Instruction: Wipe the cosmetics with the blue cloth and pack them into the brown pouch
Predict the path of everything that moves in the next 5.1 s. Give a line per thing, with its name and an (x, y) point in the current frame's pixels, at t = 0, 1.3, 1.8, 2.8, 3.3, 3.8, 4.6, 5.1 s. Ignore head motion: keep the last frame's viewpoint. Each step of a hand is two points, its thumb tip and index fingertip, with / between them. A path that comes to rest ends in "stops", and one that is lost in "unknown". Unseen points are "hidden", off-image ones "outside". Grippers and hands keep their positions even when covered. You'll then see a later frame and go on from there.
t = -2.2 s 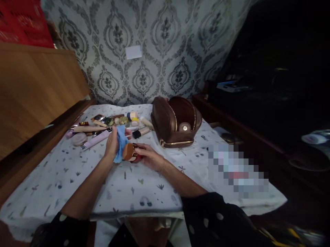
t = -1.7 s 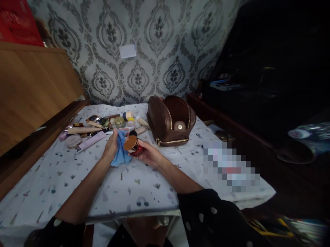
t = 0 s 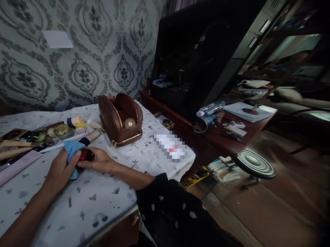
blue cloth: (73, 152) (62, 158) (69, 152) (75, 152) (71, 159) (65, 160) (70, 152) (71, 156)
red cosmetic jar with gold lid: (85, 156) (76, 164) (80, 158) (85, 157) (81, 161) (81, 160) (81, 158) (83, 158)
left hand: (79, 152)/(76, 156) (58, 143)/(61, 157) (71, 147)/(73, 156) (79, 149)/(78, 152) (67, 146)/(66, 162) (58, 145)/(63, 160) (69, 151)/(79, 152) (70, 147)/(75, 156)

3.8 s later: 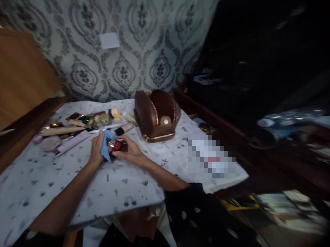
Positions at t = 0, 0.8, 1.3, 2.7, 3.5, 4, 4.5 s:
blue cloth: (106, 143) (111, 138) (111, 141) (113, 144) (113, 143) stops
red cosmetic jar with gold lid: (118, 147) (118, 145) (119, 145) (122, 141) stops
left hand: (104, 130)/(104, 144) (112, 137)/(117, 139) (112, 134)/(113, 142) (119, 142)/(119, 133) (119, 139)/(117, 133) (119, 138)/(115, 131) unknown
right hand: (109, 155)/(114, 139) (115, 146)/(117, 138) (111, 155)/(117, 136) (126, 131)/(125, 136) (119, 136)/(121, 137) (117, 143)/(121, 138) (116, 143)/(122, 137)

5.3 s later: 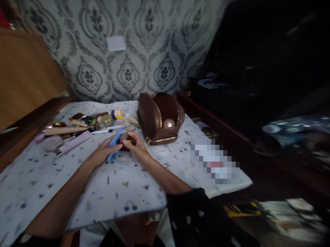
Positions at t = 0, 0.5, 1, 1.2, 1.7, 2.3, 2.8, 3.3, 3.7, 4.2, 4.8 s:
blue cloth: (115, 144) (114, 144) (112, 142) (112, 142) (117, 140) (116, 140) (118, 140) stops
left hand: (123, 145)/(126, 135) (123, 154)/(121, 144) (120, 149)/(115, 141) (120, 146)/(114, 141) (125, 151)/(119, 145) (123, 148)/(115, 147) (125, 150)/(118, 145) (124, 148)/(118, 143) stops
right hand: (121, 141)/(126, 134) (119, 151)/(124, 141) (123, 150)/(123, 135) (124, 150)/(124, 136) (124, 146)/(126, 141) (125, 148)/(125, 137) (125, 146)/(127, 137) (125, 148)/(126, 133) (126, 146)/(127, 133) (125, 147)/(128, 132) (126, 150)/(127, 133)

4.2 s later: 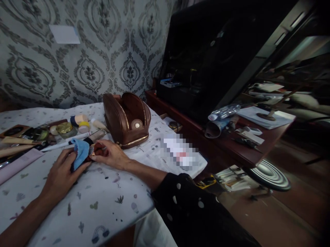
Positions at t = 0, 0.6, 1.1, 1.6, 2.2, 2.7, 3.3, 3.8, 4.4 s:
left hand: (89, 162)/(82, 156) (87, 161)/(81, 157) (87, 162)/(83, 156) (85, 161)/(84, 156) (88, 162)/(82, 156) (87, 161)/(83, 154) (88, 162)/(85, 153) (80, 161)/(82, 156) (78, 160)/(80, 155)
right hand: (90, 159)/(93, 140) (92, 163)/(91, 142) (89, 161)/(93, 150) (90, 163)/(91, 144) (90, 160)/(93, 144) (91, 164)/(93, 143) (89, 160)/(94, 148) (90, 162)/(93, 145) (89, 164)/(90, 144)

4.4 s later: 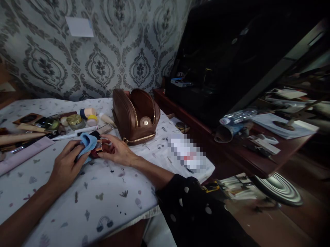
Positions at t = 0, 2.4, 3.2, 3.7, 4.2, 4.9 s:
blue cloth: (87, 146) hidden (82, 156) (81, 157) (79, 154) (96, 150)
red cosmetic jar with gold lid: (103, 147) (99, 141) (99, 148) (99, 149) (100, 150) (106, 142)
right hand: (97, 156)/(98, 137) (101, 151)/(98, 136) (96, 158)/(98, 138) (95, 160)/(98, 138) (94, 163)/(97, 140) (99, 141)/(106, 139)

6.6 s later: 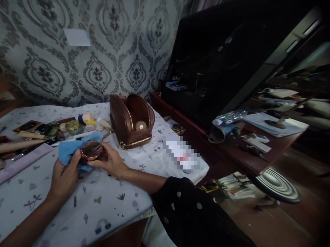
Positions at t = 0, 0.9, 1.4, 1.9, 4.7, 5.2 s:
blue cloth: (71, 150) (84, 155) (83, 155) (83, 153) (117, 123) (118, 122)
red cosmetic jar with gold lid: (93, 152) (100, 152) (97, 150) (98, 150) (122, 110) (122, 110)
left hand: (80, 152)/(83, 150) (89, 155)/(85, 155) (91, 149)/(90, 154) (95, 148)/(91, 155) (117, 127)/(125, 114) (120, 125)/(125, 113)
right hand: (84, 166)/(91, 147) (88, 166)/(99, 152) (91, 162)/(100, 148) (90, 162)/(97, 143) (119, 110)/(122, 107) (119, 112)/(121, 111)

